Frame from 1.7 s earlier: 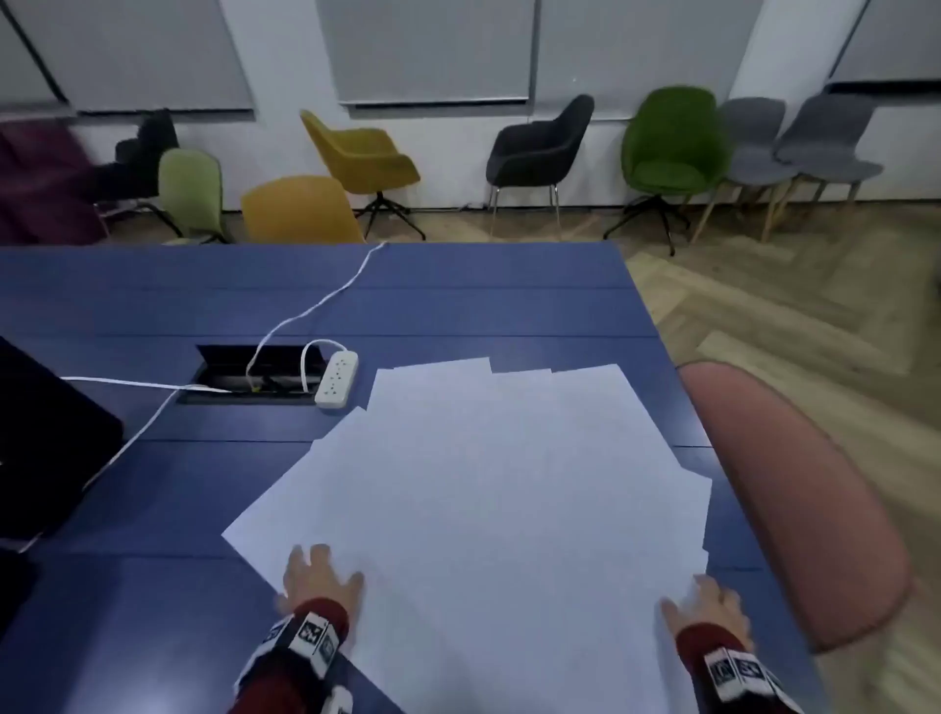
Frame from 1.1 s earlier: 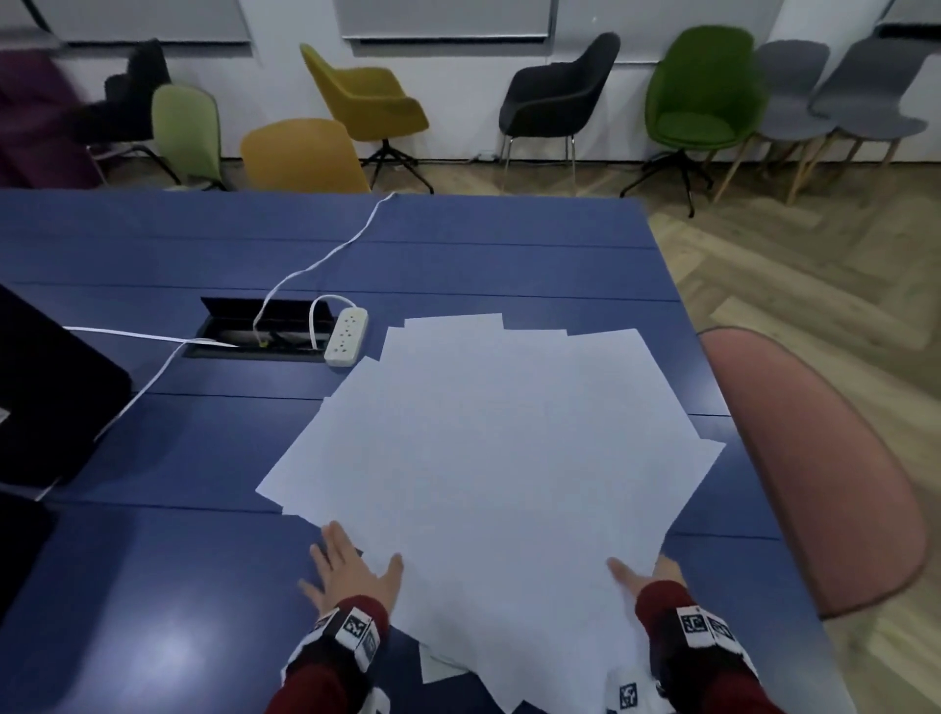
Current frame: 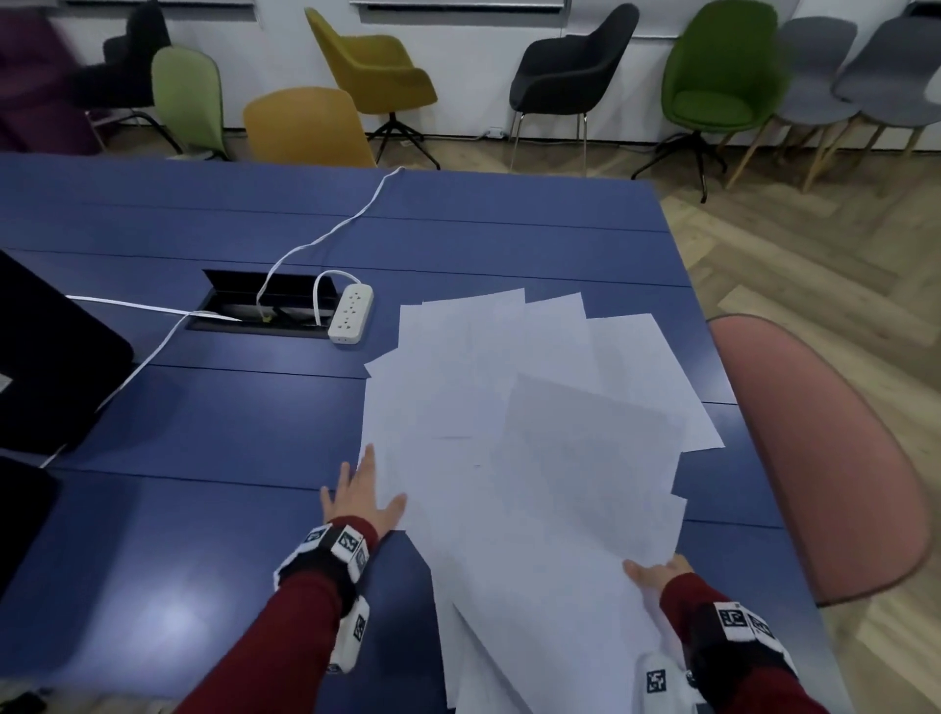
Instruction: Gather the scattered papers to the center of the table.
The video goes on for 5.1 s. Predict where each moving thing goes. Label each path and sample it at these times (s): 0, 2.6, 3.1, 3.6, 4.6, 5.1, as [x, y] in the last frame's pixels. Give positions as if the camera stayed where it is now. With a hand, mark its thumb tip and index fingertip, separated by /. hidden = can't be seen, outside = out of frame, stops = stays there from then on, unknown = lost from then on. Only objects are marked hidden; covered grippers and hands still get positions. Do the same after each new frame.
stack of white papers: [529, 486] [540, 466] [540, 508] [567, 475] [505, 500] [504, 494]
left hand: [402, 496]/[366, 446] [401, 455]/[368, 445] [384, 500]/[357, 478] [394, 497]/[397, 480] [388, 483]/[386, 483] [384, 502]/[394, 499]
right hand: [622, 565]/[653, 567] [668, 511]/[658, 501] [712, 541]/[705, 531] [723, 478]/[717, 471] [594, 500]/[590, 479] [629, 487]/[645, 445]

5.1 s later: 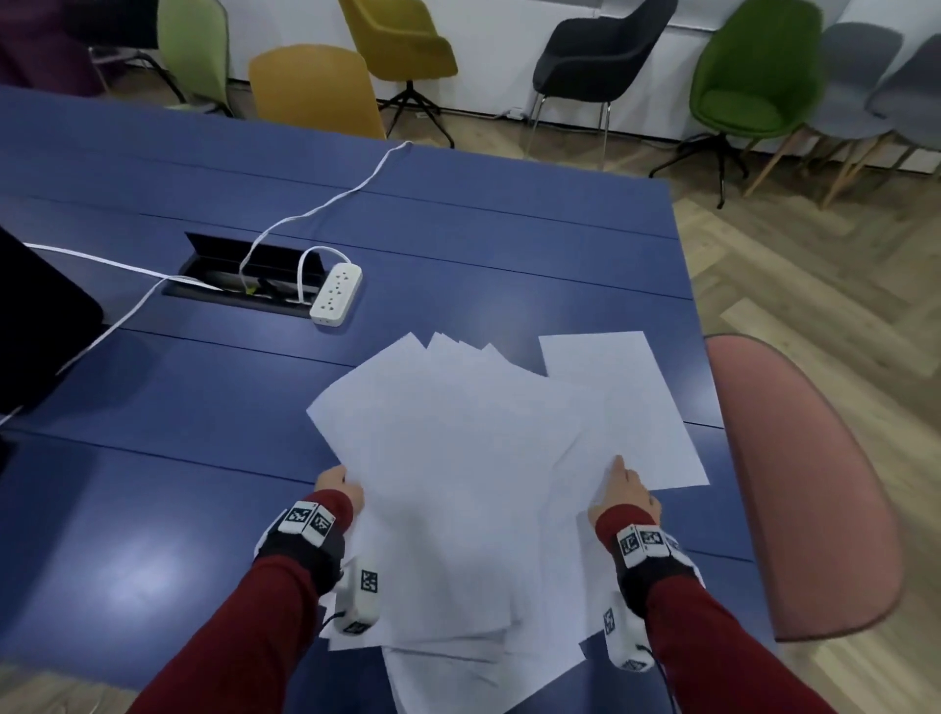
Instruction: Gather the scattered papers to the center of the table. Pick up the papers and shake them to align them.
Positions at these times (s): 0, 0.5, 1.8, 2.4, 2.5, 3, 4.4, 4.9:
stack of white papers: [470, 501] [468, 507] [480, 514] [490, 516] [485, 512] [474, 509] [560, 255] [547, 271]
left hand: [346, 498]/[357, 495] [345, 487]/[352, 490] [393, 520]/[383, 491] [398, 507]/[380, 495] [398, 508]/[386, 491] [404, 514]/[373, 497] [428, 334]/[402, 330] [442, 343]/[413, 350]
right hand: [599, 505]/[622, 462] [595, 523]/[597, 527] [532, 540]/[570, 547] [554, 538]/[581, 550] [561, 540]/[586, 555] [533, 535]/[567, 525] [626, 386]/[656, 406] [598, 386]/[632, 413]

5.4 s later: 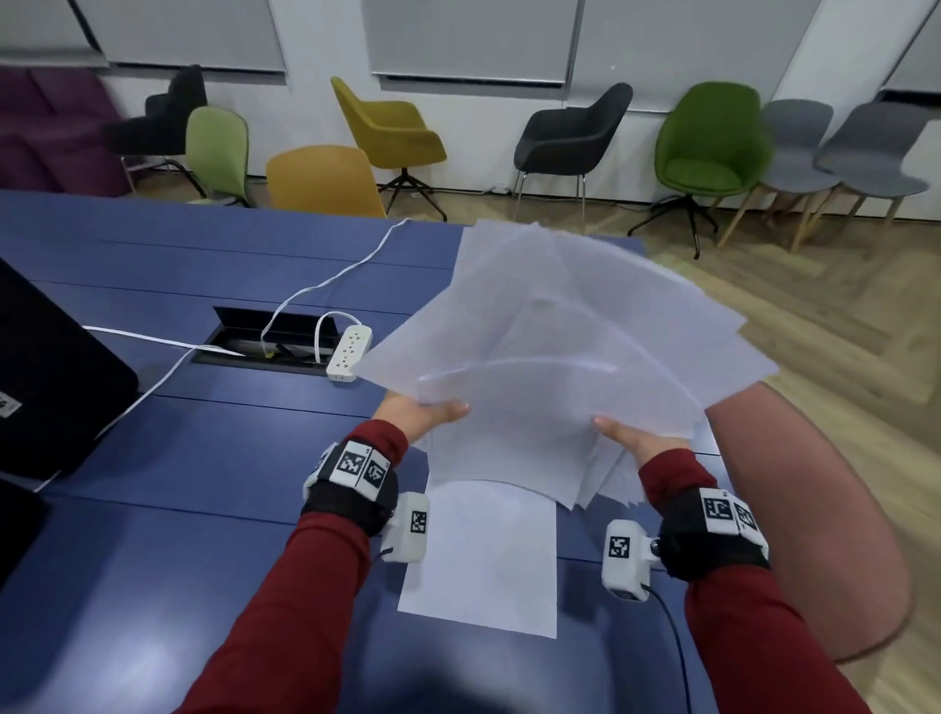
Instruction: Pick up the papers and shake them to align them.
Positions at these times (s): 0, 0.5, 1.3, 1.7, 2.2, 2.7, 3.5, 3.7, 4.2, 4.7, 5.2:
stack of white papers: [544, 361] [543, 401] [544, 394] [540, 377] [529, 373] [520, 391] [519, 388] [519, 380] [502, 420] [500, 462] [467, 432]
left hand: [464, 406]/[442, 391] [479, 429]/[453, 401] [487, 425]/[467, 396] [484, 401]/[447, 388] [478, 398]/[439, 378] [480, 404]/[454, 395] [455, 407]/[450, 388] [449, 395]/[449, 382] [431, 384]/[430, 369] [434, 436]/[430, 436] [405, 409]/[390, 424]
right hand: [594, 417]/[627, 424] [598, 427]/[613, 414] [604, 433]/[617, 413] [598, 435]/[606, 414] [600, 390]/[629, 400] [596, 395]/[611, 365] [636, 426]/[607, 398] [633, 421]/[598, 403] [590, 447]/[584, 441] [627, 406]/[609, 399] [579, 442]/[605, 400]

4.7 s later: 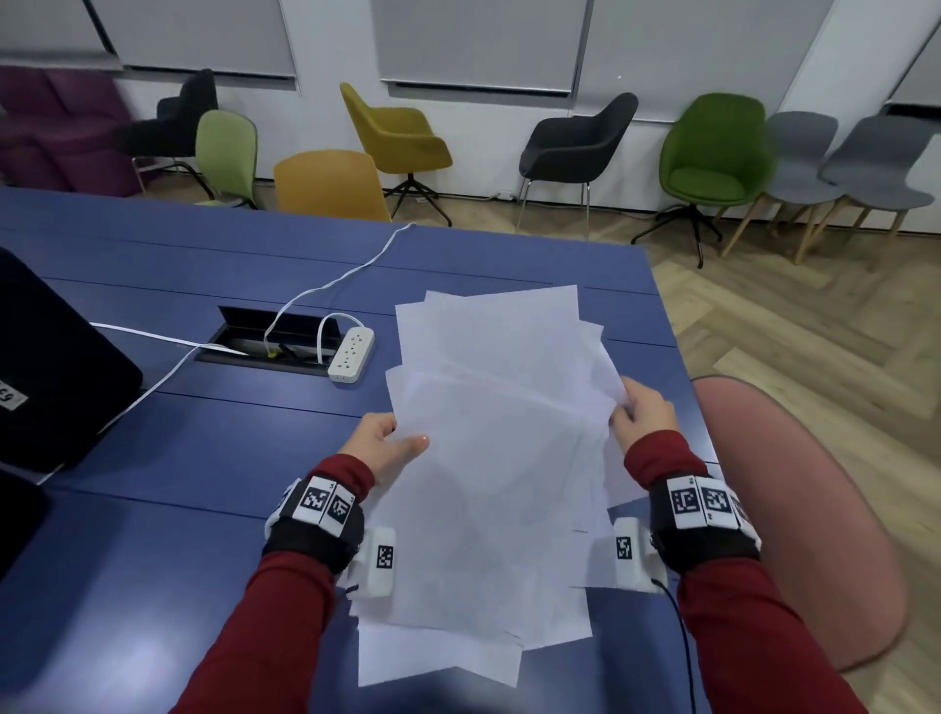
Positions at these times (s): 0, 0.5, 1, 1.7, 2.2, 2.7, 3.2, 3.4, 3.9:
stack of white papers: [497, 464] [464, 433] [494, 414] [534, 379] [552, 385] [558, 397] [547, 407] [566, 386] [558, 415]
left hand: [432, 437]/[428, 436] [404, 409]/[389, 424] [420, 405]/[406, 416] [492, 405]/[463, 404] [441, 424]/[461, 402] [459, 357]/[459, 338] [509, 425]/[477, 393] [510, 404]/[484, 373] [427, 417]/[444, 413]
right hand: [623, 411]/[606, 404] [576, 445]/[602, 405] [554, 463]/[566, 450] [573, 416]/[605, 424] [605, 395]/[618, 404] [611, 405]/[621, 396] [586, 441]/[600, 433] [593, 425]/[606, 417] [605, 426]/[621, 413]

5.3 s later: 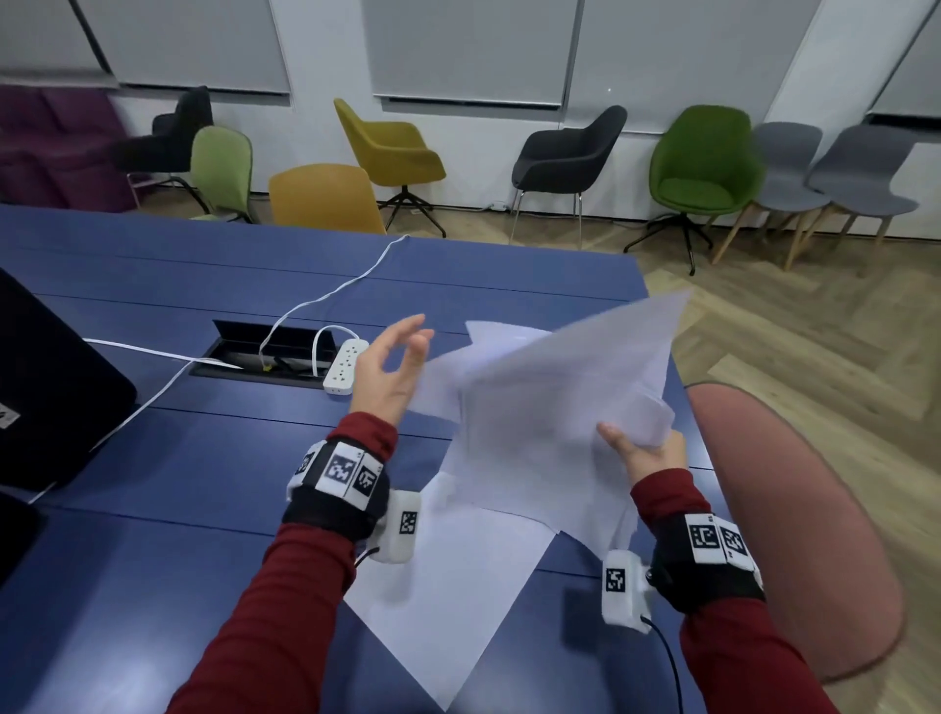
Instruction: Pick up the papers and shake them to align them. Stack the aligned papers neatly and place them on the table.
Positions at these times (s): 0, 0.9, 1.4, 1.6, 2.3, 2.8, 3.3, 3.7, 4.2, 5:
stack of white papers: [556, 420] [548, 376] [545, 406] [545, 405] [547, 403] [518, 408] [430, 548] [445, 565] [442, 568] [454, 539]
white paper sheet: hidden hidden hidden hidden hidden hidden [547, 460] [552, 491] [562, 535] [559, 547]
left hand: [426, 332]/[432, 318] [464, 408]/[438, 371] [440, 423]/[428, 396] [434, 441]/[429, 403] [472, 478]/[462, 393] [450, 424]/[447, 432] [373, 524]/[367, 526] [417, 575]/[357, 541] [404, 573]/[360, 559] [391, 540]/[392, 532]
right hand: [602, 422]/[613, 414] [600, 410]/[615, 400] [600, 428]/[612, 424] [609, 423]/[620, 427] [600, 422]/[607, 422] [567, 449]/[577, 457] [565, 548]/[586, 504] [574, 574]/[574, 541] [559, 608]/[593, 546] [569, 582]/[576, 559]

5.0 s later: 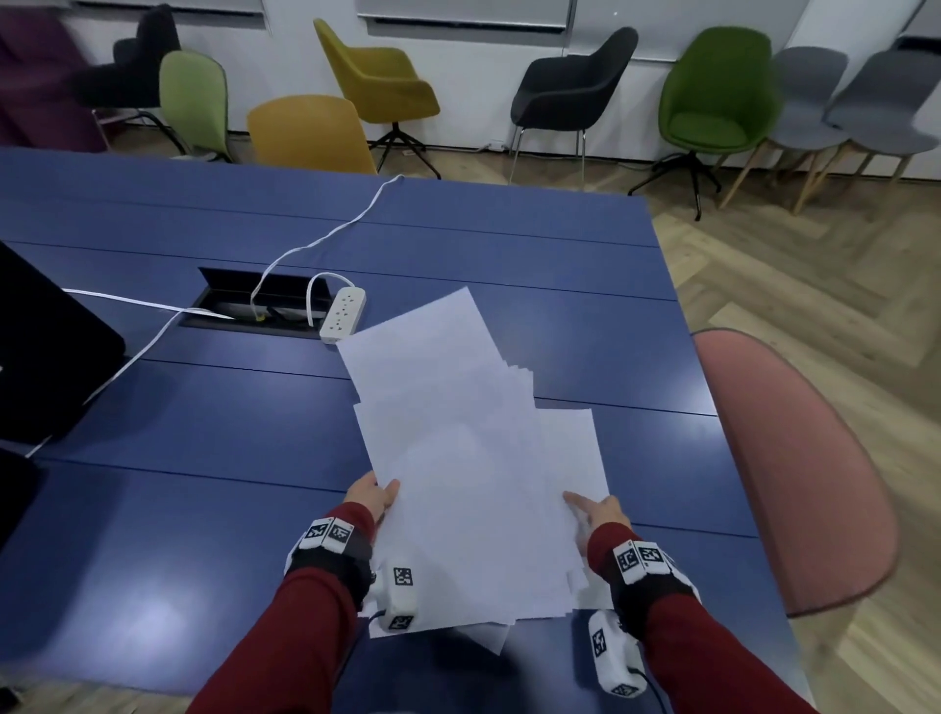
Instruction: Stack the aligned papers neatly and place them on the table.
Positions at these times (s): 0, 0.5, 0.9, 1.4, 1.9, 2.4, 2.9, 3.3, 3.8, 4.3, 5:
stack of white papers: [459, 486] [466, 495] [486, 507] [494, 506] [494, 505] [494, 513] [502, 514] [512, 480] [534, 304] [556, 321] [532, 356]
white paper sheet: [570, 493] [571, 461] hidden hidden hidden hidden hidden hidden hidden hidden hidden
left hand: [396, 487]/[397, 480] [396, 487]/[393, 483] [442, 513]/[398, 489] [441, 507]/[415, 499] [438, 511]/[421, 495] [434, 517]/[429, 508] [430, 523]/[430, 500] [473, 472]/[455, 464] [482, 347]/[451, 345] [497, 344]/[487, 324] [456, 255]/[454, 283]
right hand: [574, 525]/[580, 503] [573, 535]/[564, 515] unknown

